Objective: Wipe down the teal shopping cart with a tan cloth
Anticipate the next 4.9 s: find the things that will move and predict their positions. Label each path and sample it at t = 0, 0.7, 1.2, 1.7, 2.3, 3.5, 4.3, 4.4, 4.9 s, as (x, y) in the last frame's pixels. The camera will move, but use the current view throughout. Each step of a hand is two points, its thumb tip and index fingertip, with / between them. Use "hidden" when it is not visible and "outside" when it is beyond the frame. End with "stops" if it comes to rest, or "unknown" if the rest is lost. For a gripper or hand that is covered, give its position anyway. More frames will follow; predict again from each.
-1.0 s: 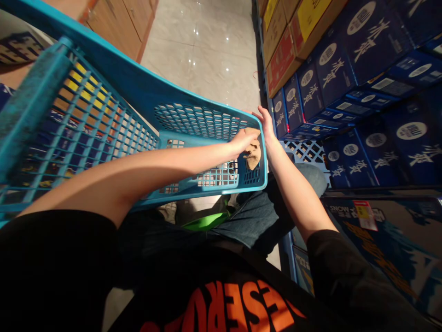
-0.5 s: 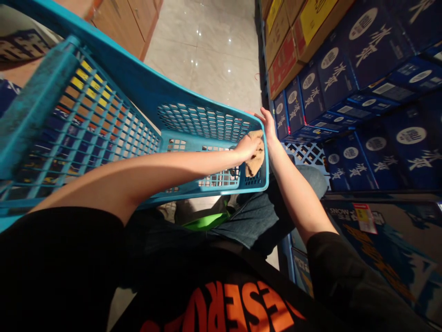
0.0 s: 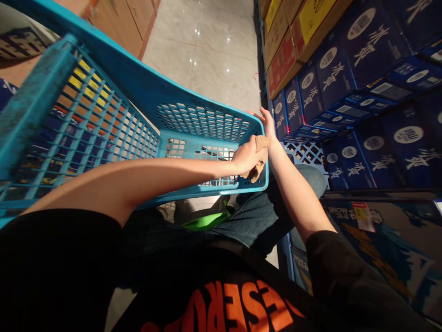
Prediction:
teal shopping cart: (157, 138) (158, 135) (158, 135) (159, 133) (155, 138) (151, 130) (129, 96) (125, 95) (111, 86)
tan cloth: hidden (266, 172) (266, 174) (267, 191) hidden hidden hidden hidden hidden
right hand: (255, 102)/(242, 113) (252, 101)/(244, 113) (258, 106)/(245, 113) (255, 103)/(251, 114) (262, 171)/(255, 156) (241, 171)/(234, 166) (208, 109)/(209, 111) (200, 109)/(203, 109) (180, 97)/(183, 101)

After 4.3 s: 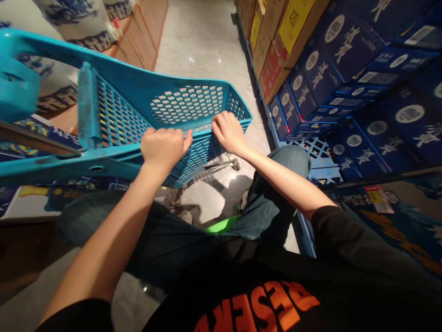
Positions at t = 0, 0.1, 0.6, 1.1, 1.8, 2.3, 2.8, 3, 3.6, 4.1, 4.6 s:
teal shopping cart: (148, 122) (145, 121) (134, 117) (138, 119) (143, 123) (141, 123) (142, 122) (147, 113) (166, 104) (170, 100) (165, 94)
tan cloth: hidden hidden hidden hidden hidden hidden hidden (225, 115) (215, 116) (219, 116) hidden
left hand: (188, 135)/(182, 143) (186, 132)/(182, 140) (182, 123)/(178, 131) (181, 131)/(177, 138) (181, 140)/(177, 148) (177, 143)/(171, 152) (184, 137)/(180, 146) (190, 128)/(186, 138) (198, 123)/(193, 129) (170, 109)/(163, 124) (181, 106)/(172, 112)
right hand: (212, 121)/(213, 123) (205, 122)/(207, 122) (188, 116)/(190, 118) (191, 121)/(195, 122) (214, 127)/(213, 127) (222, 132)/(216, 127) (236, 122)/(231, 122) (223, 119)/(219, 119) (218, 116)/(213, 116) (220, 116)/(215, 115) (220, 98)/(213, 96)

